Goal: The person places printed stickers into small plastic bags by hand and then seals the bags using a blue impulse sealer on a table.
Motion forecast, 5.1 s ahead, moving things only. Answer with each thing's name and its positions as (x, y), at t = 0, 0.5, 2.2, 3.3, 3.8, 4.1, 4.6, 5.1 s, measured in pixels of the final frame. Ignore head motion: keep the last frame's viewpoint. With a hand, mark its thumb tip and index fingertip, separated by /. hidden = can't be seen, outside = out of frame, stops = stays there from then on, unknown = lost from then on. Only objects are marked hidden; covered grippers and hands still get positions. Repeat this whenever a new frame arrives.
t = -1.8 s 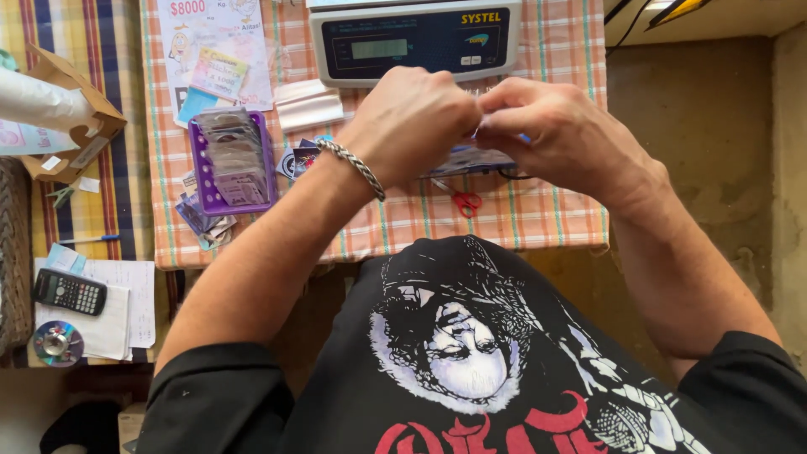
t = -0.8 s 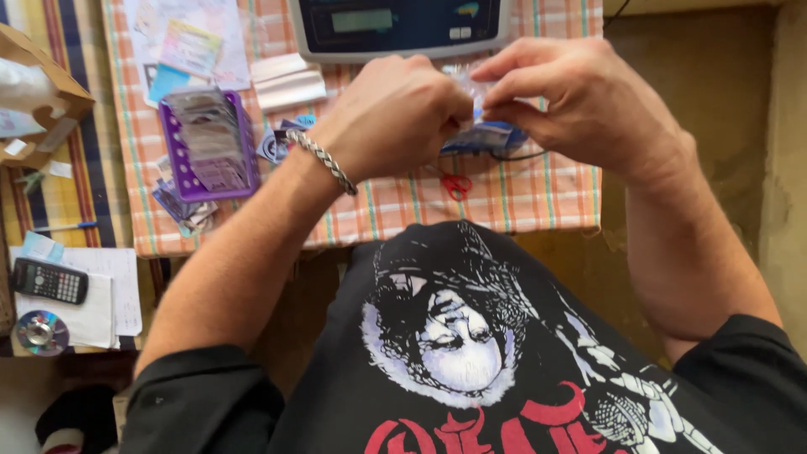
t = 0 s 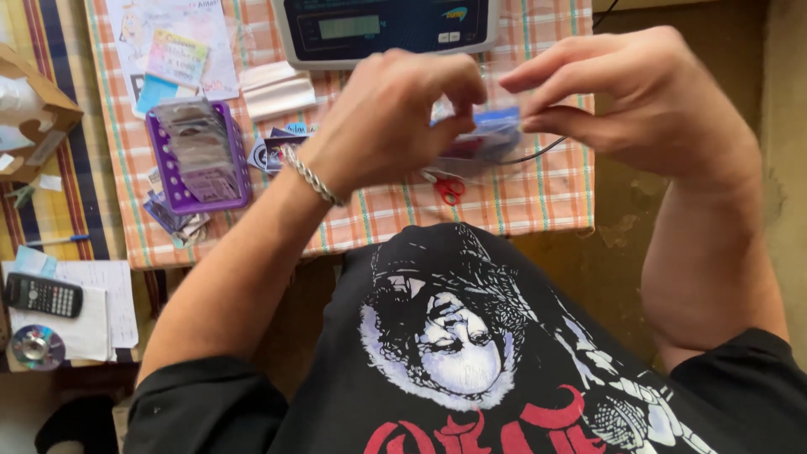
red square sticker: (464, 148) (454, 136) (463, 136) (498, 153) (513, 187) (600, 195) (679, 238) (736, 234)
clear plastic bag: (485, 136) (478, 116) (463, 149) (492, 174) (508, 192) (578, 217) (663, 252) (725, 241)
left hand: (473, 128)/(472, 117) (477, 171)/(440, 44) (425, 152)/(411, 152) (459, 166)/(453, 155) unknown
right hand: (521, 125)/(522, 118) (521, 106)/(535, 100) (533, 140)/(523, 103) (474, 177)/(466, 177) (501, 211)/(505, 225) (573, 218)/(569, 225) (668, 261)/(661, 281) (710, 254)/(689, 258)

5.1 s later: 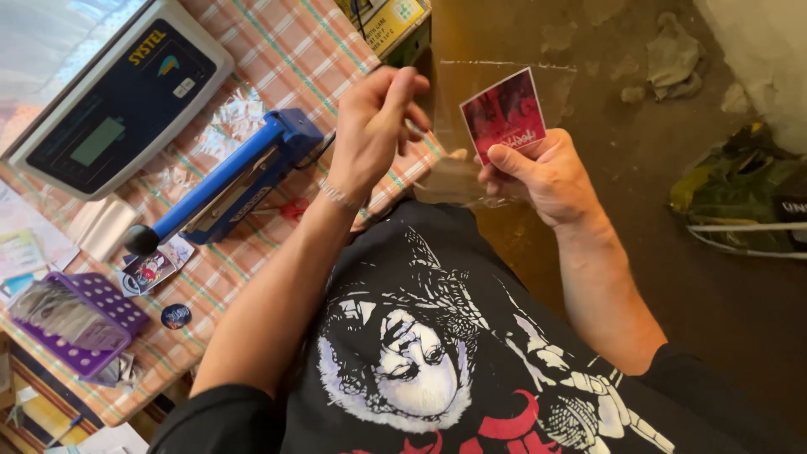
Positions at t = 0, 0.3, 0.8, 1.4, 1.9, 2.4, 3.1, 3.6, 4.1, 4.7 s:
red square sticker: (503, 116) (443, 153) (458, 257) (462, 149) (454, 142) (442, 144) (401, 198) (416, 185) (407, 156) (399, 171)
clear plastic bag: (499, 129) (452, 165) (455, 255) (472, 174) (452, 155) (455, 173) (398, 207) (382, 227) (373, 159) (328, 169)
left hand: (420, 83)/(438, 98) (425, 177)/(425, 186) (428, 271)/(434, 274) (451, 223)/(446, 208) (445, 192)/(433, 176) (453, 205)/(446, 193) (387, 212)/(383, 228) (346, 207)/(322, 201) (398, 202)/(376, 178) (377, 163)/(377, 165)
right hand: (489, 152)/(485, 162) (465, 164)/(465, 181) (464, 235)/(464, 229) (476, 174)/(477, 178) (475, 172)/(476, 167) (451, 179)/(458, 186) (464, 147)/(441, 97) (397, 184)/(380, 160) (395, 141)/(390, 125) (445, 76)/(415, 98)

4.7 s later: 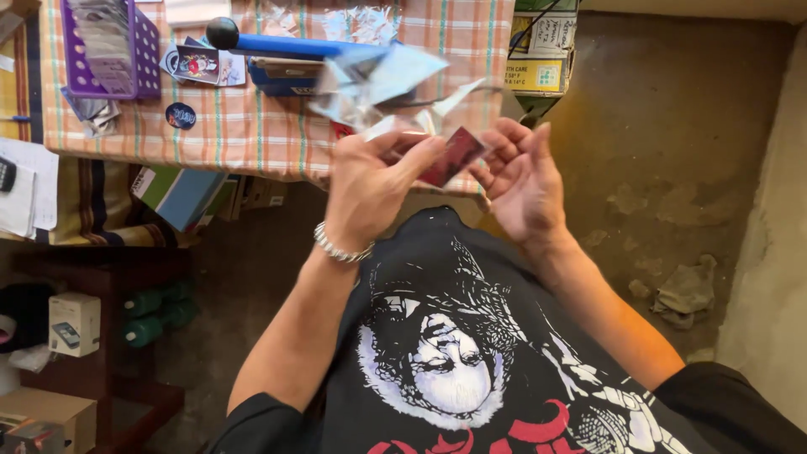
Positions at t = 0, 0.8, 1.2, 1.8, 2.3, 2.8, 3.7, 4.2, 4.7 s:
red square sticker: (450, 156) (435, 182) (432, 194) (437, 193) (439, 204) (407, 164) (278, 148) (139, 124) (227, 120)
clear plastic bag: (406, 107) (385, 134) (399, 137) (431, 136) (440, 144) (430, 112) (309, 116) (135, 90) (225, 86)
left hand: (442, 136)/(440, 138) (411, 158)/(395, 145) (418, 163)/(402, 143) (431, 164)/(418, 128) (442, 179)/(431, 134) (402, 171)/(408, 186) (269, 155)/(274, 168) (141, 132)/(155, 168) (226, 125)/(241, 137)
right hand: (538, 129)/(504, 126) (469, 154)/(466, 134) (462, 178)/(456, 149) (466, 194)/(451, 141) (462, 186)/(461, 153) (443, 143)/(452, 119) (362, 24)/outside (106, 22)/outside (234, 35)/(236, 21)

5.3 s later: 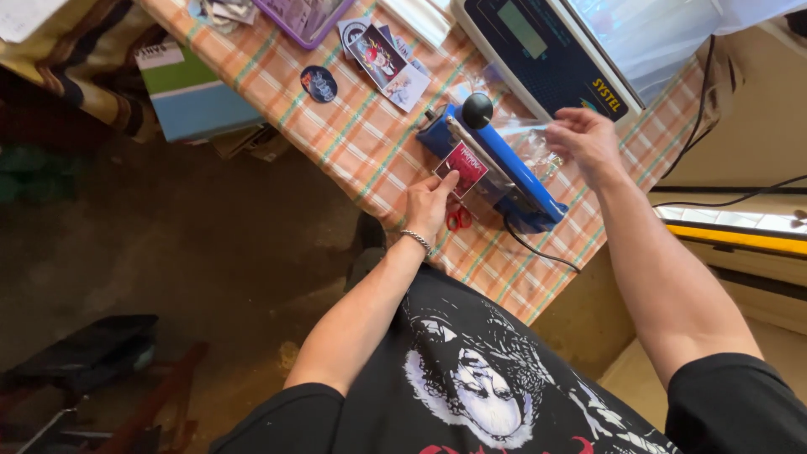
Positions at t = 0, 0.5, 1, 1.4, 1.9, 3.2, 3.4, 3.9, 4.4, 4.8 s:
red square sticker: (462, 169) (472, 169) (475, 170) (472, 169) (473, 171) (407, 215) (443, 213) (449, 243) (395, 224) (398, 220)
clear plastic bag: (485, 164) (488, 183) (489, 182) (487, 181) (487, 183) (425, 213) (456, 214) (465, 240) (411, 216) (412, 211)
left hand: (448, 175)/(449, 186) (469, 172)/(461, 198) (470, 172)/(468, 197) (470, 173)/(461, 199) (459, 161)/(460, 166) (388, 225)/(394, 226) (423, 221)/(425, 224) (440, 245)/(435, 247) (390, 231)/(388, 238) (390, 225)/(389, 238)
right hand: (546, 126)/(557, 109) (468, 113)/(462, 96) (459, 111)/(461, 108) (455, 107)/(459, 108) (452, 107)/(456, 105) (502, 127)/(515, 99) (466, 224)/(471, 197) (476, 245)/(475, 234) (489, 136)/(474, 120) (549, 137)/(554, 142)

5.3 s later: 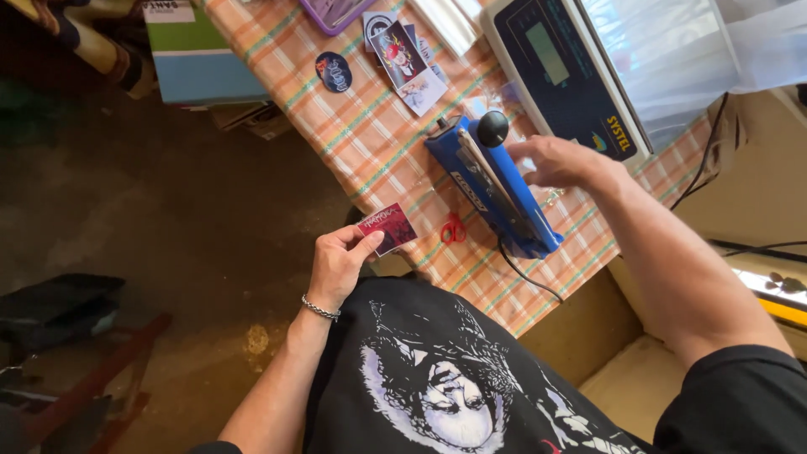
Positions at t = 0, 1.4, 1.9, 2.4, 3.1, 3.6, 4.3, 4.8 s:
red square sticker: (387, 228) (475, 194) (481, 194) (482, 195) (481, 195) (461, 220) (390, 221) (397, 240)
clear plastic bag: (402, 222) (483, 191) (486, 192) (485, 193) (485, 195) (463, 221) (390, 221) (397, 240)
clear plastic bag offcut: (520, 158) (408, 51) stops
small clear plastic scrap: hidden hidden hidden hidden hidden (532, 182) (542, 190) (590, 137)
left hand: (380, 234)/(378, 251) (467, 198)/(466, 211) (474, 196)/(476, 206) (475, 198)/(477, 204) (464, 189)/(466, 198) (443, 223)/(447, 229) (371, 227)/(373, 230) (382, 249)/(382, 250)
right hand: (524, 180)/(508, 169) (489, 142)/(482, 120) (480, 134)/(476, 120) (479, 132)/(474, 118) (471, 132)/(469, 126) (475, 132)/(472, 128) (503, 159)/(492, 150) (580, 144)/(580, 143)

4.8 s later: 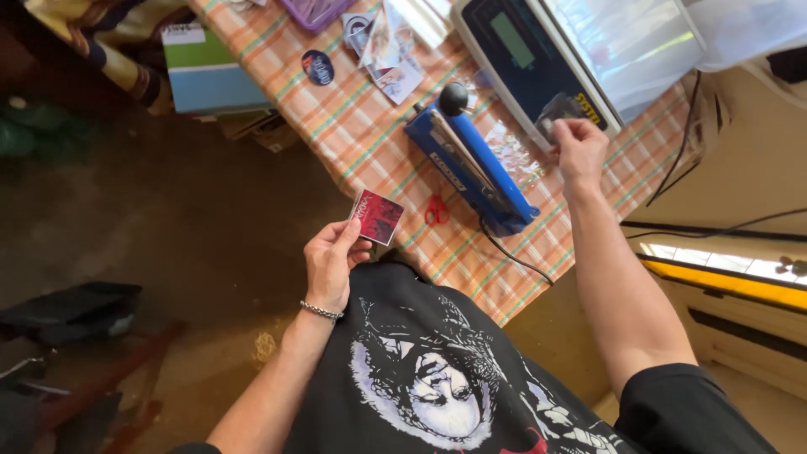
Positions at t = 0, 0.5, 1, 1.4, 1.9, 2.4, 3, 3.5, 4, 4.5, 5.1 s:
red square sticker: (376, 217) (399, 206) outside outside outside stops
clear plastic bag: (376, 217) (399, 206) outside outside outside stops
clear plastic bag offcut: (382, 44) (382, 44) (382, 44) (382, 44) (381, 41) (376, 26) (370, 139) (394, 159) (409, 156) (428, 150) (394, 160)
left hand: (358, 222)/(360, 225) (381, 211)/(376, 203) outside outside (361, 55)/(376, 27) outside/(363, 9) (365, 103)/(371, 91) (373, 118)/(370, 119) (371, 117)/(369, 117) (374, 116)/(373, 119) (362, 109)/(361, 117)
right hand: (550, 125)/(550, 125) (501, 190)/(507, 168) (389, 154)/(396, 144) (368, 175)/(371, 172) (370, 189)/(376, 182) (395, 158)/(413, 134) (384, 129)/(393, 111) (418, 138)/(420, 128) (425, 136)/(422, 134) (437, 142)/(442, 139) (417, 134)/(418, 127)

